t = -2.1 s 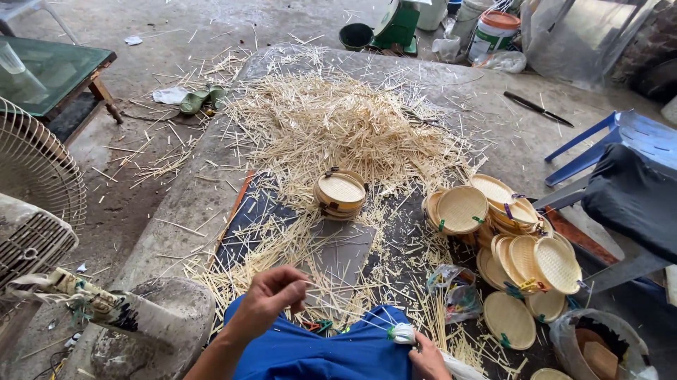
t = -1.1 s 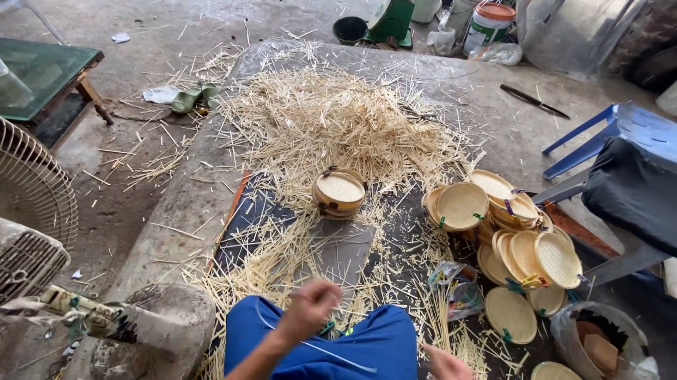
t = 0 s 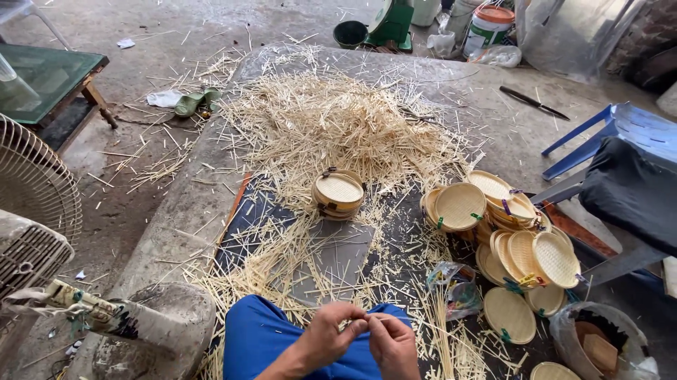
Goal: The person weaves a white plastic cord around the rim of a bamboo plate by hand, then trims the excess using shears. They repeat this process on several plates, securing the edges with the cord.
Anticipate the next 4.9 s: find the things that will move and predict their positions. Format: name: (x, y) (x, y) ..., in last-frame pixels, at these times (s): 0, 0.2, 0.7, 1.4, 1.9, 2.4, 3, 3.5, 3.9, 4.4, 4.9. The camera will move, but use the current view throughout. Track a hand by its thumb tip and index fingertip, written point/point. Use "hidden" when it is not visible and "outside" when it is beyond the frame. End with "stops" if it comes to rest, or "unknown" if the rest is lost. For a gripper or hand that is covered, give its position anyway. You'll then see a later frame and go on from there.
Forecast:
single white plastic cord: (365, 320) (350, 321) (325, 335) (315, 357) (318, 350) (286, 357) (296, 354) (300, 346) stops
left hand: (362, 322)/(358, 310) (337, 321)/(334, 324) (347, 336)/(341, 335) (350, 336)/(343, 336) (347, 336)/(340, 335) (345, 336)/(343, 333) (348, 335)/(339, 335) (351, 337)/(342, 337) (350, 336)/(343, 339) (349, 338)/(341, 342) (349, 336)/(347, 338)
right hand: (383, 318)/(375, 317) (395, 310)/(386, 314) (364, 320)/(357, 321) (375, 319)/(367, 310) (371, 328)/(365, 319) (380, 326)/(380, 326) (368, 324)/(366, 322) (372, 321)/(369, 320) (368, 327)/(365, 327) (369, 325)/(366, 326) (365, 331)/(361, 332)

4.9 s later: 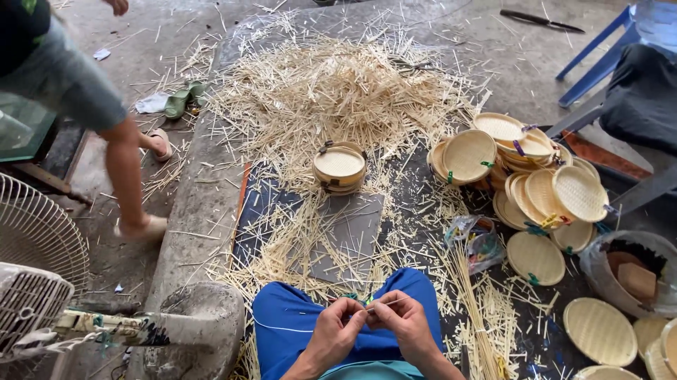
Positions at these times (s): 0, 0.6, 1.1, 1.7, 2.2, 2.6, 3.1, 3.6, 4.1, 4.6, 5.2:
single white plastic cord: (317, 330) (315, 336) (316, 338) (314, 332) (313, 330) (314, 328) (317, 302) stops
left hand: (364, 314)/(363, 316) (364, 317)/(363, 319) (364, 318)/(363, 321) (365, 319)/(363, 321) (366, 322)/(364, 322) (362, 309)/(362, 310) (361, 299)/(361, 301) (361, 302)/(364, 303) (360, 302)/(362, 304) (360, 305)/(359, 307) (366, 309)/(365, 310)
right hand: (380, 305)/(376, 307) (380, 307)/(378, 309) (379, 307)/(376, 310) (381, 308)/(379, 309) (385, 310)/(382, 313) (383, 303)/(380, 303) (384, 294)/(382, 294) (384, 296)/(384, 296) (381, 298)/(380, 298) (380, 300)/(378, 301) (384, 304)/(381, 304)

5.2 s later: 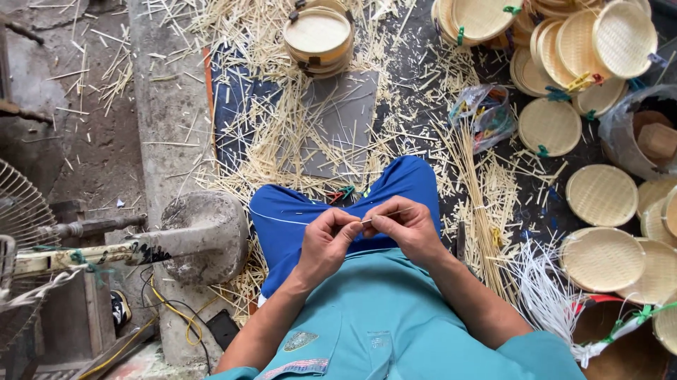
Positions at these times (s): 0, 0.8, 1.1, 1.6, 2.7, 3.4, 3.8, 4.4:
single white plastic cord: (309, 224) (322, 239) (321, 242) (316, 245) (309, 251) (308, 251) (306, 253) (308, 245)
right hand: (377, 218)/(374, 218) (401, 186)/(397, 190) (397, 182)/(393, 188) (395, 204)/(388, 203) (382, 218)/(376, 219) (391, 214)/(385, 215) (388, 217)/(383, 218) (386, 219)/(381, 219)

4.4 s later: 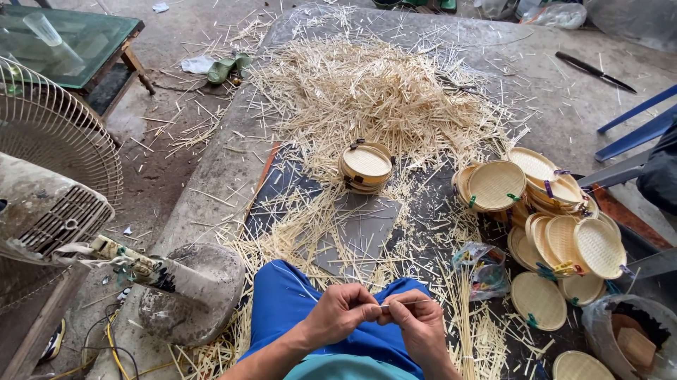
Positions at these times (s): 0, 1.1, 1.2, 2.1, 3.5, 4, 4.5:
single white plastic cord: (322, 302) (342, 299) (343, 298) (348, 292) (402, 262) (398, 267) (405, 267)
round bamboo plate with green clip: (538, 301) (538, 301) (538, 301) (538, 301) (414, 320) (401, 318) (410, 320)
left hand: (376, 309)/(374, 309) (347, 270)/(348, 266) (346, 265)/(348, 260) (329, 262)/(330, 255) (391, 267)/(393, 268) (394, 268)/(391, 271) (399, 268)/(399, 269)
right hand: (396, 304)/(392, 303) (329, 176)/(332, 174) (317, 168)/(319, 165) (522, 305)/(523, 304) (415, 263)/(412, 261) (404, 259)/(402, 260) (409, 266)/(410, 267)

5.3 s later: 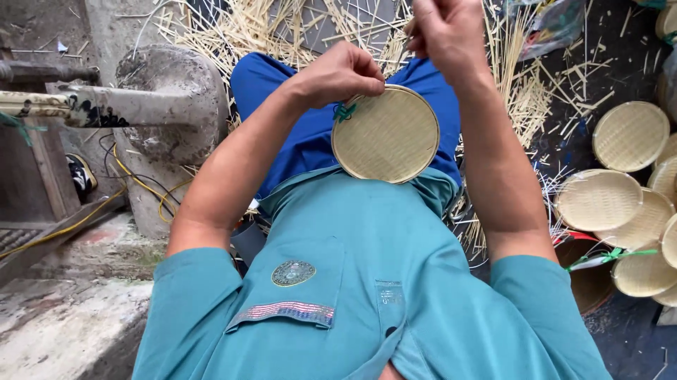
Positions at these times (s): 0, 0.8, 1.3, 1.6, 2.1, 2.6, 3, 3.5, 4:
single white plastic cord: (400, 61) (385, 66) (378, 68) (369, 76) (462, 117) (435, 145) (485, 191) (455, 133) (428, 137)
round bamboo plate with green clip: (385, 134) (383, 139) (380, 134) (375, 127) (362, 97) (335, 69) (389, 139) stops
left hand: (381, 90)/(381, 88) (378, 91)/(377, 93) (369, 90)/(372, 62) (358, 84)/(361, 63) (322, 60)/(320, 47) (287, 37)/(280, 20) (389, 111)/(398, 91) (396, 119)/(406, 93) (398, 115)/(408, 90)
right hand: outside/(420, 13) (385, 42)/(388, 52) (378, 73)/(384, 78) (361, 102)/(372, 93) (579, 244)/(583, 243) unknown

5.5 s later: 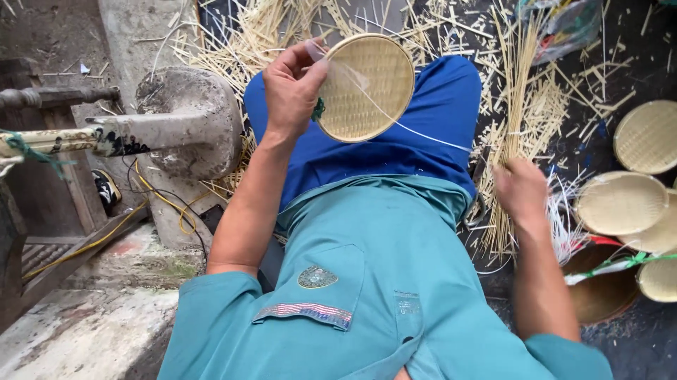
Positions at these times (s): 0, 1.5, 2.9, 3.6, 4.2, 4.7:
single white plastic cord: (407, 129) (385, 124) (330, 82) (350, 77) (347, 56) (354, 54)
round bamboo plate with green clip: (364, 88) (387, 151) (344, 132) (339, 142) stops
left hand: (325, 61)/(320, 42) (383, 125)/(385, 114) (317, 102)/(321, 85) (322, 72)/(324, 97) (333, 63)/(338, 91) (329, 56)/(339, 89)
right hand: (494, 176)/(507, 180) (414, 122)/(398, 116) outside (412, 42)/(409, 41) (385, 42)/(383, 43) (392, 33)/(389, 35)

